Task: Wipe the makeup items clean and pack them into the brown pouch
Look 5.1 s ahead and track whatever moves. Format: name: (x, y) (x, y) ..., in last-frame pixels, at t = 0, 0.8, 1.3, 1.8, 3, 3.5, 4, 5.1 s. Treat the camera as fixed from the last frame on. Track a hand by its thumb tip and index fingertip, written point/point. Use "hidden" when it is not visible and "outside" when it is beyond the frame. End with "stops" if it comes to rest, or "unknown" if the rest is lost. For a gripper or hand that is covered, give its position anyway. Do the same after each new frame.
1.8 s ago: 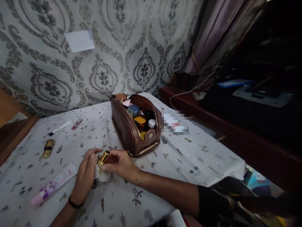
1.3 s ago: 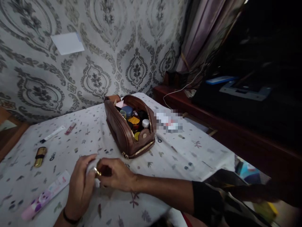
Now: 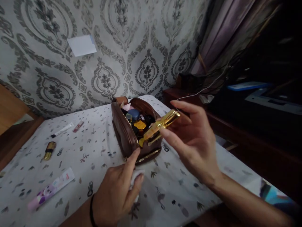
slim gold bottle: (160, 126) (142, 130) (144, 130) stops
white wipe: (137, 183) (145, 162) hidden hidden (131, 177) (101, 173) (99, 167) (101, 168)
left hand: (140, 175)/(142, 149) (140, 166)/(148, 149) (142, 168)/(148, 147) (142, 166)/(147, 149) (134, 175)/(137, 157) (105, 168)/(107, 159) (102, 165)/(103, 158) (106, 162)/(107, 158)
right hand: (160, 128)/(170, 106) (144, 132)/(142, 125) (143, 130)/(141, 130) (146, 129)/(138, 126) (148, 126)/(142, 125) (119, 188)/(132, 189) (104, 209)/(116, 201) (107, 209)/(118, 202)

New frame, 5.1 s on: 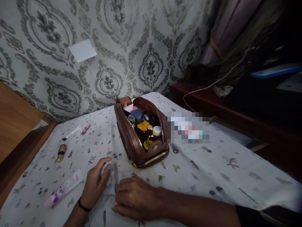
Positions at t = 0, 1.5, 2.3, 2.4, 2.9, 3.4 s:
right hand: (113, 214)/(124, 207) (141, 136)/(138, 133) (138, 129)/(134, 118) (142, 126)/(137, 116) (143, 127)/(143, 121) (145, 128)/(146, 130)

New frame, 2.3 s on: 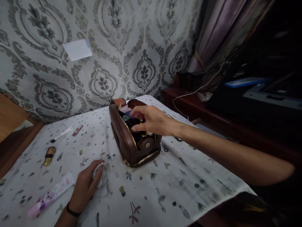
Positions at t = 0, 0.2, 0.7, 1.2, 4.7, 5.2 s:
slim gold bottle: hidden hidden hidden (137, 130) (143, 131) (143, 131)
right hand: (133, 129)/(130, 118) (136, 126)/(132, 117) (138, 127)/(137, 121) (140, 127)/(141, 130) (135, 116)/(134, 116) unknown

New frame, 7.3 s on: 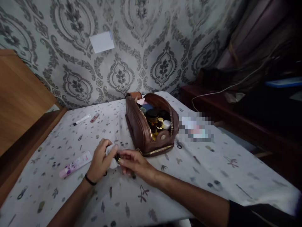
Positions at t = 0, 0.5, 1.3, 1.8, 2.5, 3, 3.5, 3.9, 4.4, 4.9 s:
white wipe: (111, 155) (102, 163) (114, 176) (110, 166) (109, 172) (114, 172) (108, 169) (108, 170) (111, 160) (110, 157)
gold-capped bottle with black band: (118, 158) (109, 160) (115, 152) (119, 158) (112, 167) (124, 159) (121, 160) (124, 159) (170, 109) (157, 121)
left hand: (116, 145)/(111, 151) (110, 144)/(110, 153) (122, 158)/(120, 148) (107, 144)/(108, 154) (108, 148)/(115, 155) (118, 150)/(124, 152) (116, 149)/(118, 150) (117, 149)/(119, 152) (114, 152)/(115, 154) unknown
right hand: (117, 160)/(115, 157) (118, 158)/(113, 156) (119, 158)/(121, 152) (111, 174)/(117, 159) (110, 182)/(114, 172) (117, 165)/(118, 157) (123, 162)/(124, 161) (130, 163)/(128, 156) (175, 110)/(176, 102) (156, 124)/(159, 127)

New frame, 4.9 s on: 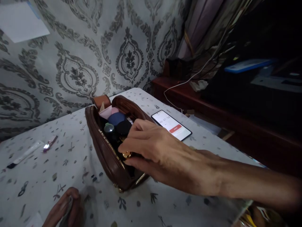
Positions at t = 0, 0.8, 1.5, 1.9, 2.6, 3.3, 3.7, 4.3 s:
white wipe: (69, 220) (65, 214) (62, 219) (62, 220) (93, 209) (102, 209) (102, 211) outside
gold-capped bottle with black band: (126, 152) (129, 146) hidden hidden hidden hidden hidden hidden
right hand: (126, 158)/(130, 163) (131, 154)/(126, 152) (118, 152)/(121, 156) (120, 160)/(121, 159) (122, 151)/(117, 160) (119, 164)/(108, 160) (126, 169)/(114, 161) (124, 168)/(113, 164)

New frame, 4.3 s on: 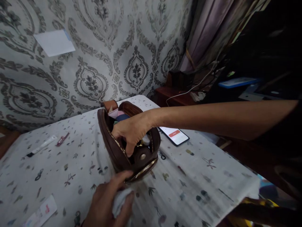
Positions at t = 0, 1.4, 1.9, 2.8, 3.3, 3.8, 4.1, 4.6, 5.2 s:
white wipe: (121, 202) (139, 203) (139, 205) (139, 204) (139, 203) (83, 202) (46, 217) (45, 151) (39, 181)
gold-capped bottle with black band: hidden (137, 145) (136, 144) (130, 141) (132, 142) (129, 140) (128, 140) (129, 139) (128, 141)
left hand: (131, 189)/(128, 177) (140, 183)/(140, 170) (145, 202)/(143, 172) (147, 200)/(146, 180) (148, 201)/(147, 180) (92, 185)/(98, 184) (52, 188)/(58, 189) (49, 148)/(52, 146) (52, 170)/(56, 170)
right hand: (130, 156)/(121, 153) (139, 150)/(137, 152) (137, 149)/(135, 150) (132, 146)/(131, 145) (133, 145)/(134, 144) (124, 144)/(127, 144) (125, 142)/(123, 143) (128, 142)/(127, 143) (124, 144)/(124, 143)

